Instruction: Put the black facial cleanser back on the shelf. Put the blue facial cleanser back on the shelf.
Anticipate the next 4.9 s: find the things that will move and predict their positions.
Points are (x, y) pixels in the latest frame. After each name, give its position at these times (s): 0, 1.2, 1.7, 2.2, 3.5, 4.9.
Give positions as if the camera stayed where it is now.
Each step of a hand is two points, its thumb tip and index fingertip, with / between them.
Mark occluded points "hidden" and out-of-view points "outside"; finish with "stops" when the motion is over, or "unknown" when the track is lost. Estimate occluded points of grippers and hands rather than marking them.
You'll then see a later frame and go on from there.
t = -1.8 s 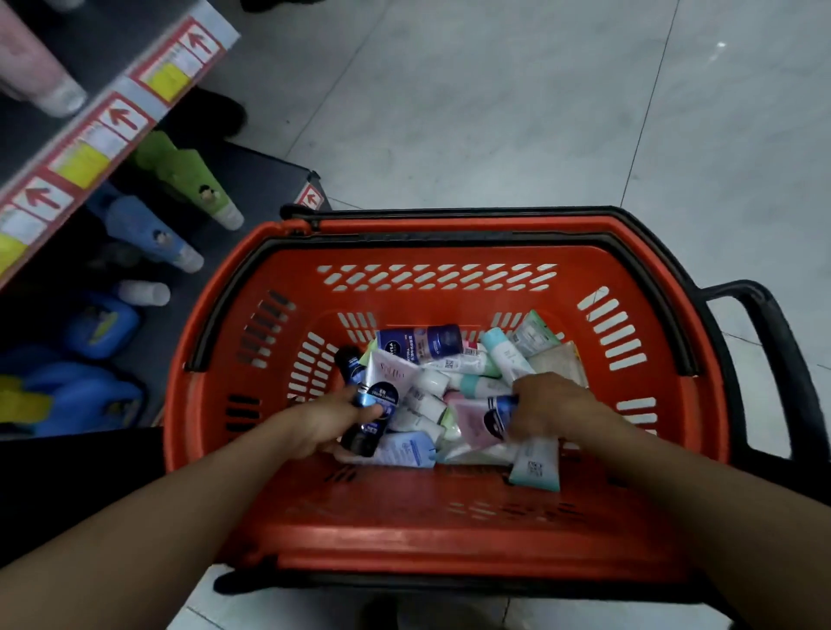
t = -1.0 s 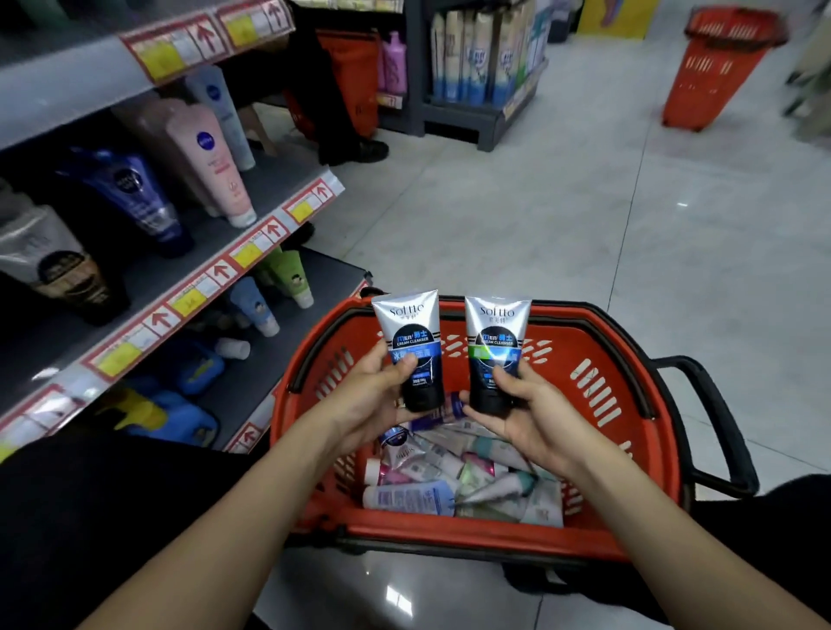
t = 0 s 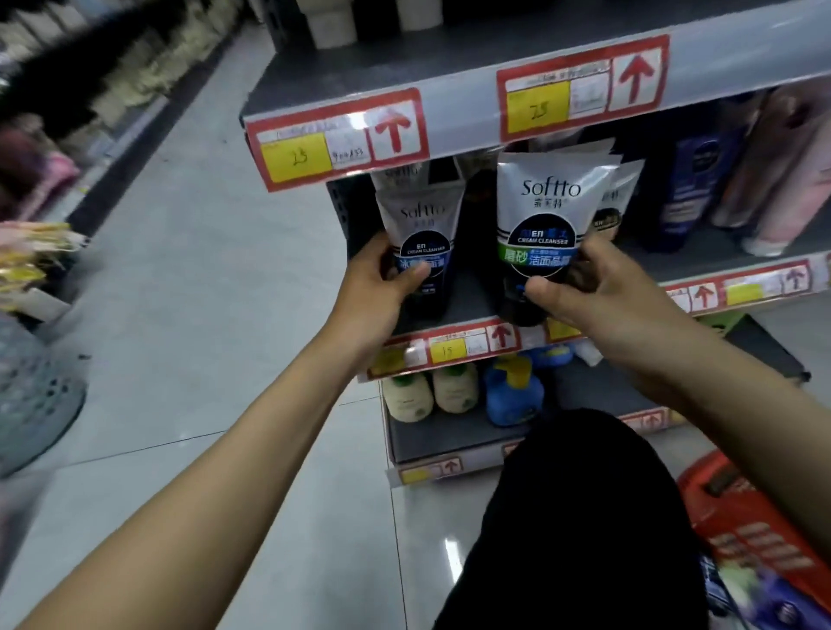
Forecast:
silver and black Softto tube with blue label: (422, 243) (411, 198) stops
silver and black Softto tube with green and blue label: (545, 231) (417, 259) stops
silver and black Softto tube with blue label: (719, 593) (719, 593) (719, 593) (719, 593) (718, 569) outside
left hand: (424, 261)/(419, 232) (407, 298)/(402, 278) (403, 297)/(387, 273) outside outside outside
right hand: (526, 284)/(526, 231) (424, 297)/(426, 256) (425, 300)/(447, 260) outside outside outside

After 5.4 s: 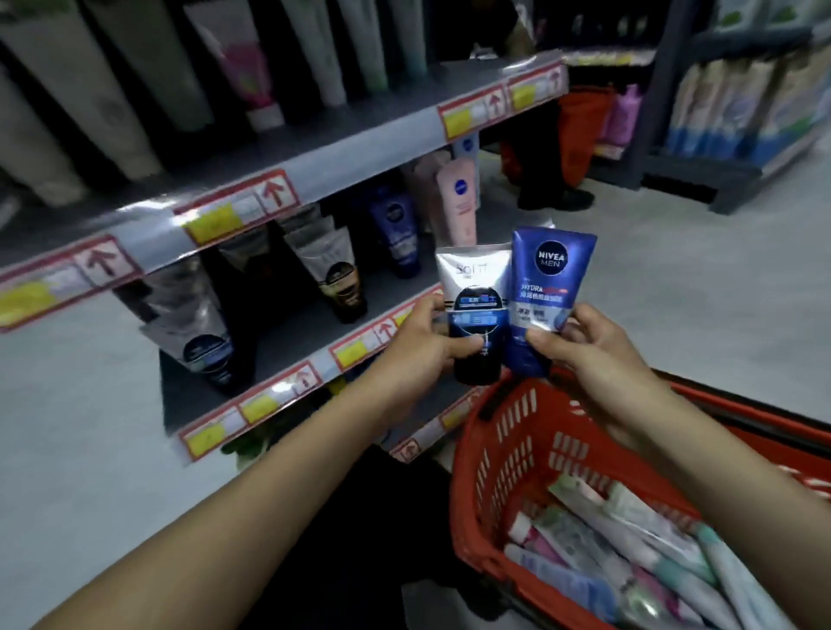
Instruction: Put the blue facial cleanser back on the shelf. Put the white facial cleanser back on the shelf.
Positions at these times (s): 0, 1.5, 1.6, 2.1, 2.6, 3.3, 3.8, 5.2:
silver and black Softto tube with blue label: (476, 309) (329, 255) (325, 256) (305, 267) (256, 290) (249, 283) (244, 277) (244, 277)
dark blue Nivea Men tube: (544, 296) (406, 234) stops
left hand: (481, 343)/(468, 314) (357, 290)/(338, 268) (352, 291)/(333, 270) (336, 303)/(311, 278) (298, 331)/(274, 304) (281, 323)/(260, 302) (290, 328)/(287, 309) (580, 506)/(566, 516)
right hand: (525, 333)/(528, 305) (412, 260)/(416, 238) (411, 258)/(416, 237) (425, 268)/(438, 229) (300, 318)/(296, 287) (295, 316)/(299, 309) (343, 332)/(329, 302) (623, 499)/(620, 483)

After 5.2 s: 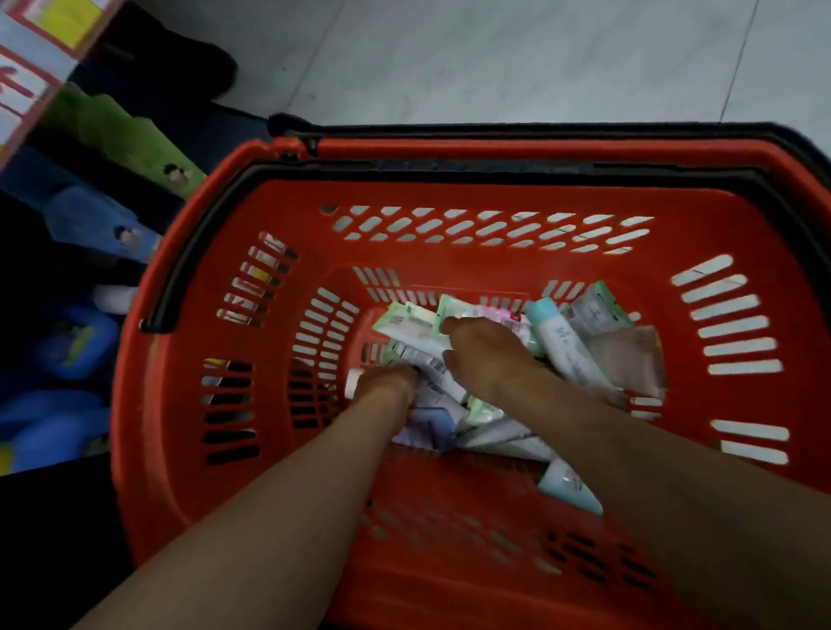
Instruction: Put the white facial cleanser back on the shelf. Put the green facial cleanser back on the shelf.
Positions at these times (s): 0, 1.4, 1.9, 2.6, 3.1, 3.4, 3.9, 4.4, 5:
white tube with green top edge and white cap: (422, 364) (227, 301) hidden hidden hidden hidden hidden hidden hidden
left hand: (416, 367)/(410, 378) (157, 303)/(213, 297) unknown
right hand: (447, 351)/(444, 327) (388, 304)/(350, 298) unknown

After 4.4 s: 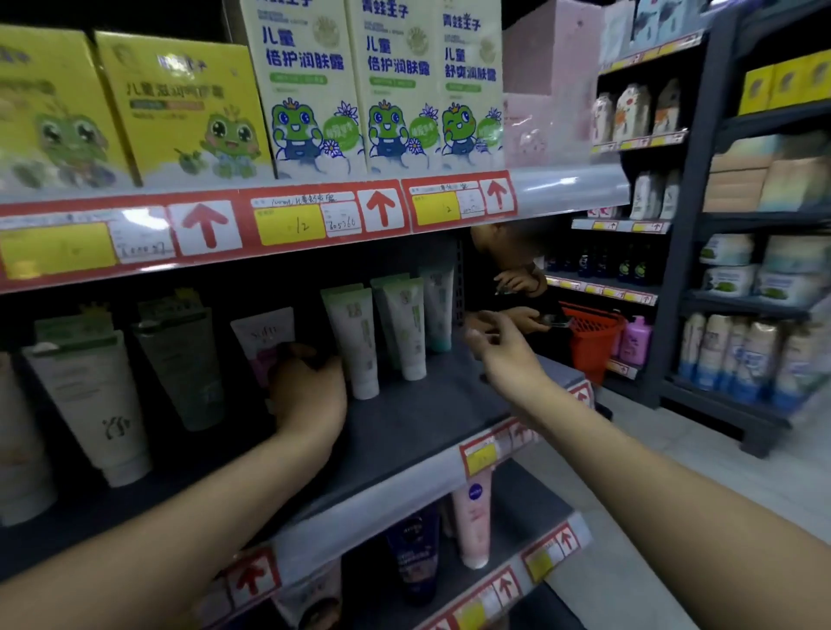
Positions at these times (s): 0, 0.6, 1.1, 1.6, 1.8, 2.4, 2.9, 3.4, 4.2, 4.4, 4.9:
white tube with green top edge and white cap: hidden hidden hidden outside outside outside outside outside (353, 362) (363, 358) (367, 348)
white tube with green cap: hidden outside outside outside outside outside outside outside (443, 346) (430, 342) (421, 330)
left hand: (328, 353)/(318, 352) outside outside outside outside outside outside outside (366, 373)/(354, 342) (376, 366)/(363, 341) (378, 354)/(360, 331)
right hand: (469, 329)/(478, 310) outside outside outside outside outside outside outside (426, 363)/(445, 336) (421, 362)/(430, 337) (416, 352)/(421, 335)

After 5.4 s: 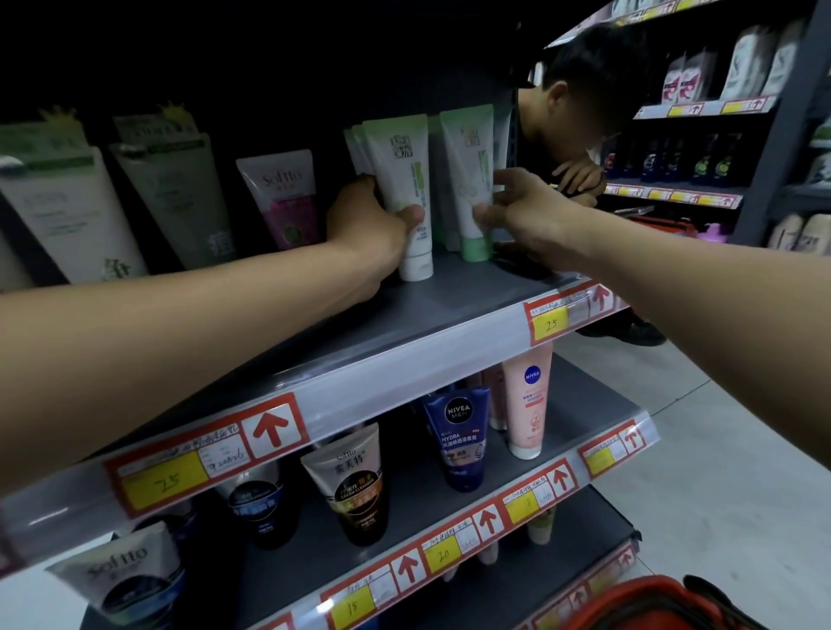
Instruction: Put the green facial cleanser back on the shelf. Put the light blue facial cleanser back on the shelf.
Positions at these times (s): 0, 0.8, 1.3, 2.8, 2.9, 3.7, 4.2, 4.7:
left hand: (418, 203)/(395, 185) (745, 290)/(680, 204) outside outside outside outside outside outside
right hand: (476, 211)/(487, 184) outside unknown

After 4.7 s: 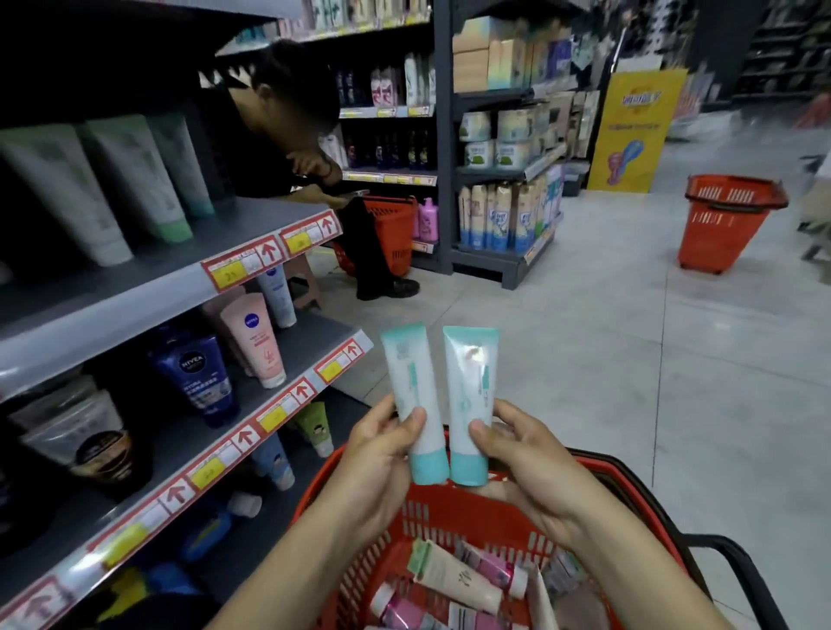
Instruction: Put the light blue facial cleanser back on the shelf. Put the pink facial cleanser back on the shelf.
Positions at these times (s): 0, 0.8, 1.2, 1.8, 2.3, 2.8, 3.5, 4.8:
light blue tube with teal cap: (415, 403) (217, 114) (199, 159) (195, 149) (184, 143) (184, 143) (184, 143) hidden
light blue tube with teal cap: (470, 403) (277, 108) (264, 142) (257, 169) (225, 174) (209, 143) (209, 143) hidden
left hand: (429, 416)/(437, 391) (235, 136)/(214, 112) (207, 188)/(173, 178) (214, 192)/(195, 186) (236, 216)/(231, 180) (181, 223)/(200, 204) (164, 200)/(173, 186) (410, 564)/(410, 577)
right hand: (468, 425)/(455, 406) (279, 124)/(267, 101) (268, 157)/(260, 137) (264, 183)/(258, 171) (237, 190)/(227, 182) (180, 189)/(165, 167) (166, 204)/(176, 194) (542, 621)/(546, 617)

